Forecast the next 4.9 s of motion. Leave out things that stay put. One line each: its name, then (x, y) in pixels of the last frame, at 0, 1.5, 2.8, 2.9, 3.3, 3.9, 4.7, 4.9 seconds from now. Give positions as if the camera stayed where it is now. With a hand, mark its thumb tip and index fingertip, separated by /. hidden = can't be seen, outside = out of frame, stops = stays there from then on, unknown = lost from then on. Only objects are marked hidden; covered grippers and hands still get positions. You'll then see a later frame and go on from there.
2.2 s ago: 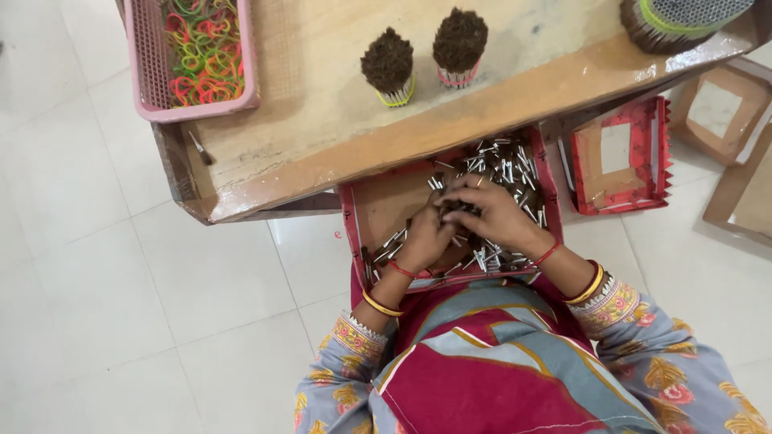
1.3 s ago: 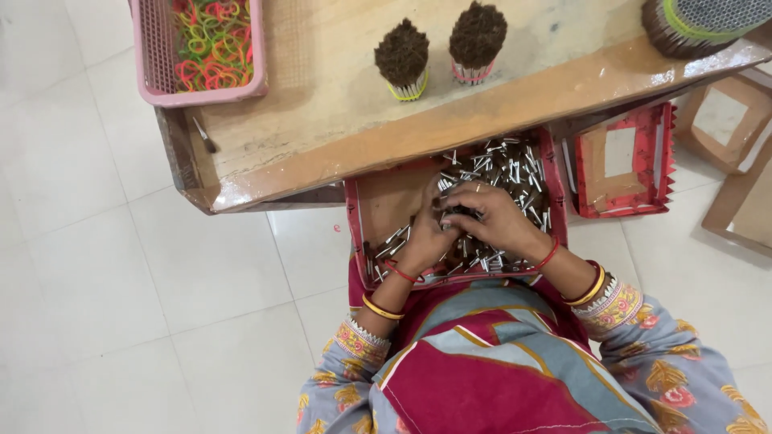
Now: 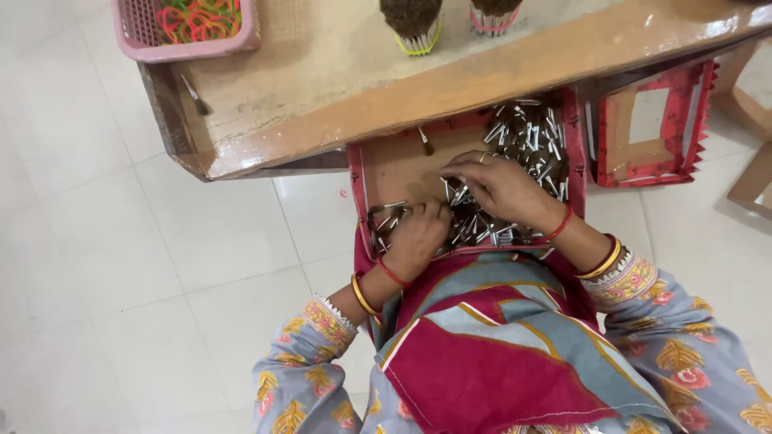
bundle of brown brush heads with silver ferrules: (434, 210) (446, 186) (448, 197) (441, 189) (442, 194) (454, 205) (458, 194) (447, 206)
left hand: (436, 219)/(437, 206) (468, 203)/(432, 143) (462, 204)/(455, 166) (462, 199)/(444, 156) (463, 204)/(464, 166) (458, 192)/(459, 172) (455, 182)/(463, 170) (465, 205)/(464, 167)
right hand: (466, 183)/(443, 170) (454, 199)/(445, 186) (447, 227)/(430, 185) (451, 208)/(439, 185) (456, 201)/(444, 191) (443, 240)/(425, 180) (454, 224)/(444, 162) (444, 238)/(422, 187)

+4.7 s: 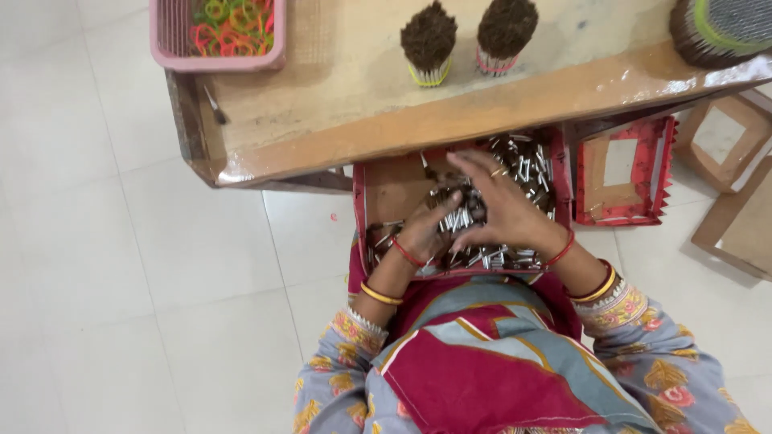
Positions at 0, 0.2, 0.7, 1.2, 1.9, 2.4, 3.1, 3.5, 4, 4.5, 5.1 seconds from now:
bundle of brown brush heads with silver ferrules: (456, 211) (448, 221) (449, 213) (458, 220) (447, 212) (452, 208) (456, 217) (453, 233) (425, 192) (401, 199) (429, 222)
left hand: (454, 199)/(462, 188) (463, 221)/(462, 186) (467, 222)/(432, 162) (454, 200)/(464, 194) (457, 203)/(463, 186) (461, 221)/(462, 186) (467, 204)/(476, 191) (465, 218)/(466, 198) (438, 197)/(441, 178) (405, 209)/(402, 199) (443, 227)/(444, 216)
right hand: (455, 237)/(448, 178) (445, 250)/(427, 200) (452, 232)/(444, 219) (457, 244)/(446, 210) (466, 210)/(458, 197) (449, 231)/(435, 198) (471, 226)/(464, 203) (449, 263)/(418, 219) (483, 206)/(476, 192) (472, 202)/(459, 190) (440, 263)/(427, 192)

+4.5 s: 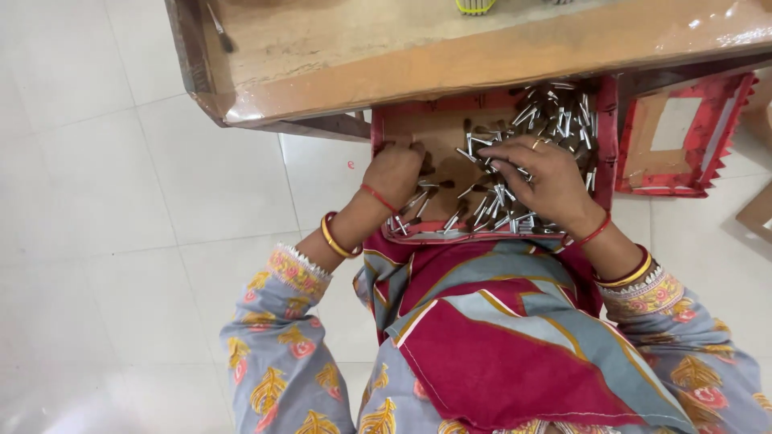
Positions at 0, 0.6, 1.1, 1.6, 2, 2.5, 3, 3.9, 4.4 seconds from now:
bundle of brown brush heads with silver ferrules: (417, 159) (446, 185) (459, 187) (463, 184) (459, 186) (437, 157) (458, 161) (417, 167) (391, 172)
left hand: (421, 170)/(418, 159) (460, 192)/(463, 180) (470, 207)/(470, 189) (477, 173)/(482, 157) (468, 174)/(479, 168) (444, 144)/(448, 139) (464, 153)/(467, 143) (437, 170)/(426, 154) (415, 170)/(404, 151)
right hand: (497, 166)/(484, 151) (455, 231)/(449, 151) (484, 195)/(472, 146) (461, 216)/(461, 136) (459, 214)/(449, 135) (462, 184)/(452, 172) (455, 209)/(459, 135) (455, 165)/(450, 146) (433, 197)/(432, 181)

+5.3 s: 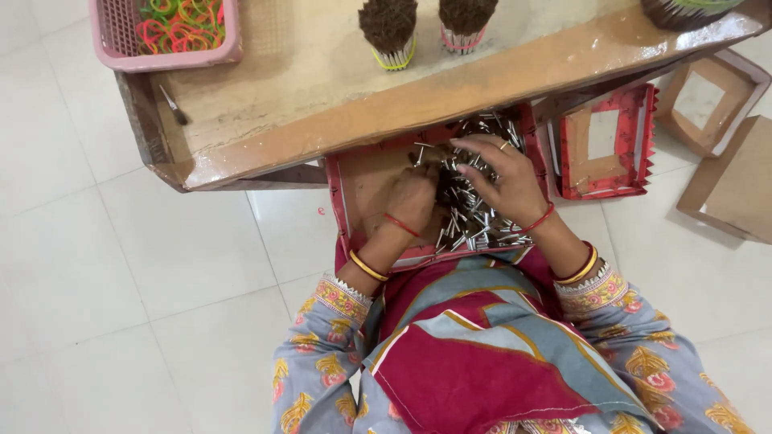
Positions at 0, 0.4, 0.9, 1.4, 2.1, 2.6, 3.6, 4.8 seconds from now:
bundle of brown brush heads with silver ferrules: (425, 175) (454, 179) (443, 188) (433, 204) (430, 206) (418, 203) (423, 200) (425, 190)
left hand: (435, 197)/(435, 168) (460, 195)/(465, 180) (453, 201)/(444, 176) (432, 188)/(444, 183) (441, 207)/(441, 176) (433, 202)/(427, 177) (433, 205)/(434, 180) (445, 191)/(435, 160)
right hand: (455, 181)/(452, 146) (498, 156)/(488, 141) (457, 192)/(446, 168) (425, 233)/(416, 173) (433, 228)/(414, 187) (442, 197)/(435, 191) (424, 226)/(401, 184) (436, 176)/(426, 158)

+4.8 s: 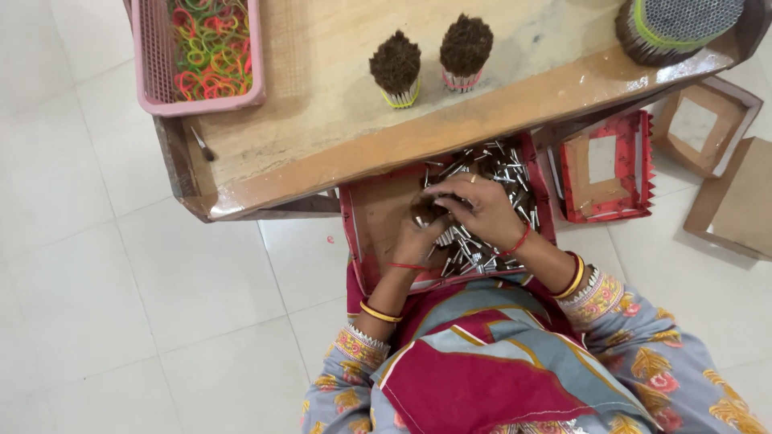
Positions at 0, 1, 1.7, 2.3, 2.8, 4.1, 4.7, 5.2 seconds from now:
bundle of brown brush heads with silver ferrules: (429, 215) (452, 172) (454, 207) (437, 222) (436, 227) (426, 215) (423, 211) (436, 223)
left hand: (449, 215)/(438, 186) (455, 188)/(461, 173) (457, 231)/(464, 217) (436, 207)/(441, 198) (447, 227)/(451, 194) (449, 221)/(437, 188) (442, 218)/(436, 188) (427, 206)/(438, 202)
right hand: (440, 202)/(430, 185) (469, 186)/(465, 161) (477, 200)/(466, 181) (432, 256)/(420, 210) (431, 259)/(410, 200) (445, 208)/(434, 197) (438, 221)/(425, 194) (430, 251)/(411, 187)

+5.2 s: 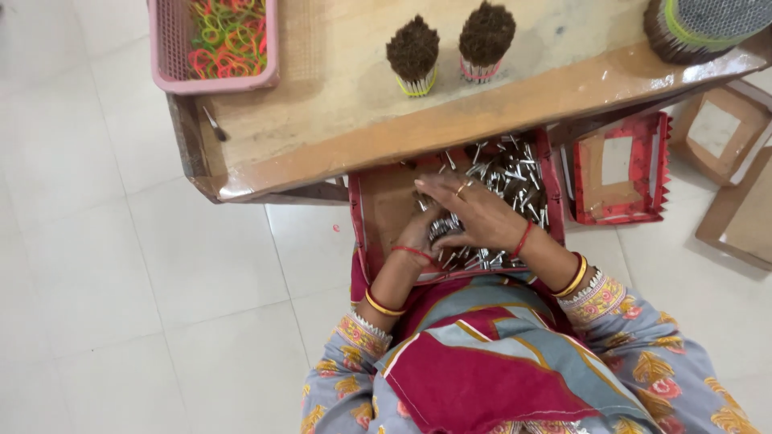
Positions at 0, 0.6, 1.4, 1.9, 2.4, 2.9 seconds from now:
bundle of brown brush heads with silver ferrules: (443, 222) (393, 162) (418, 187) (439, 195) (442, 225) (441, 224)
left hand: (435, 204)/(446, 201) (411, 182)/(413, 161) (426, 193)/(420, 174) (443, 213)/(439, 203) (448, 215)/(457, 210) (445, 217)/(456, 213)
right hand: (436, 249)/(422, 184) (447, 176)/(442, 160) (453, 180)/(439, 167) (460, 193)/(447, 178) (435, 263)/(422, 189) (434, 249)/(426, 179)

